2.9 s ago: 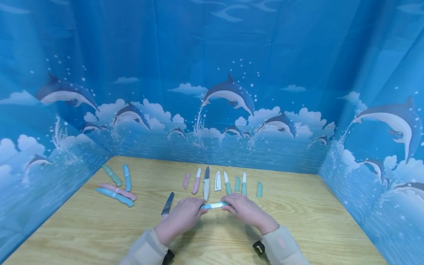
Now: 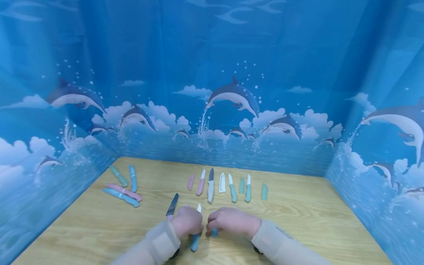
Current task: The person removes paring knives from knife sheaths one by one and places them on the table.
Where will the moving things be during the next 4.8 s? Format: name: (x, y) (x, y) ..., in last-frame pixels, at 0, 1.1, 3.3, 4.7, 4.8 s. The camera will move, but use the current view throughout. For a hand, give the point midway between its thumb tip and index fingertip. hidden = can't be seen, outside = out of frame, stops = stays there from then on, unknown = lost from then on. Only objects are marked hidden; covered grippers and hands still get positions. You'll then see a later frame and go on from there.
blue paring knife: (197, 227) (196, 236) stops
blue paring knife: (134, 181) (134, 181) (146, 172) (218, 201) (219, 202)
blue knife sheath: (132, 171) (132, 171) (154, 164) (227, 199) (228, 201)
left hand: (195, 228) (162, 173) (142, 174) (215, 205) (217, 205)
right hand: (210, 235) (209, 235) (212, 219) (226, 200) (225, 202)

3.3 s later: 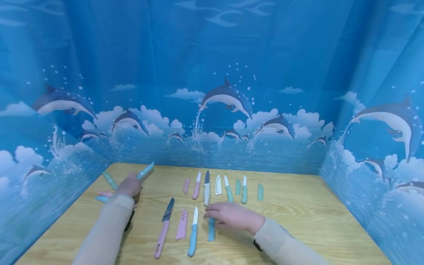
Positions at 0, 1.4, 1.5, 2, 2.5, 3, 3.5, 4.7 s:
blue paring knife: (140, 177) (213, 204) (215, 205) (219, 208) stops
blue knife sheath: (148, 169) (223, 201) (224, 203) (228, 207) stops
left hand: (136, 180) (212, 208) (213, 208) (217, 212) stops
right hand: (209, 223) (223, 202) (221, 204) (224, 209) stops

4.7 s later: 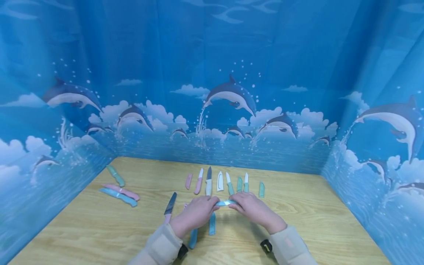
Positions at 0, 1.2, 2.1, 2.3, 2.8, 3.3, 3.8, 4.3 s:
blue paring knife: (223, 203) (223, 203) (222, 203) (222, 203) (221, 202) (221, 202) (220, 201) (214, 197)
blue knife sheath: (233, 202) (235, 202) (236, 201) (236, 201) (237, 201) (238, 200) (240, 200) (253, 193)
left hand: (219, 208) (218, 208) (217, 207) (217, 207) (217, 207) (217, 206) (216, 206) (209, 202)
right hand: (227, 206) (229, 205) (231, 204) (231, 204) (232, 203) (234, 203) (235, 202) (248, 195)

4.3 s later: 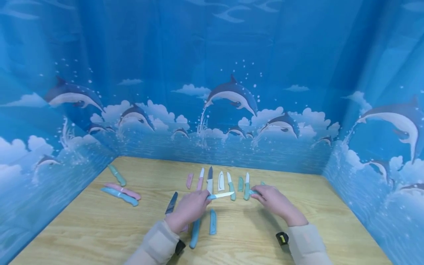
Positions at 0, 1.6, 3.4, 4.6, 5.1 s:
blue paring knife: (215, 197) (224, 227) stops
blue knife sheath: (254, 193) (241, 224) stops
left hand: (210, 202) (223, 220) (119, 176) unknown
right hand: (249, 195) (239, 231) stops

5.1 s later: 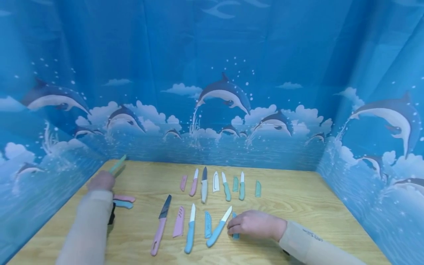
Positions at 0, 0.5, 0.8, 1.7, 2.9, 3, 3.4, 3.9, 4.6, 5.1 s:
green paring knife: hidden (132, 163) (163, 174) (219, 209) stops
green knife sheath: hidden (143, 153) (177, 166) (231, 208) (232, 208) (232, 208) (231, 208) (233, 208) stops
right hand: (232, 234) (235, 220) (235, 206) (228, 204) (228, 207) stops

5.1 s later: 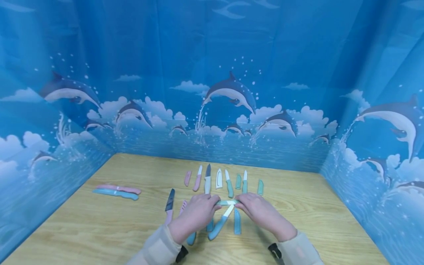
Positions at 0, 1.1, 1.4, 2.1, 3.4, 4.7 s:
green paring knife: (225, 202) (224, 202) (224, 201) (221, 199) (251, 209) (250, 221)
green knife sheath: (239, 202) (241, 201) (241, 201) (246, 197) (263, 214) (266, 219)
left hand: (220, 207) (218, 207) (218, 207) (215, 204) (248, 222) (228, 184)
right hand: (233, 204) (236, 202) (237, 202) (242, 200) (264, 226) (265, 226)

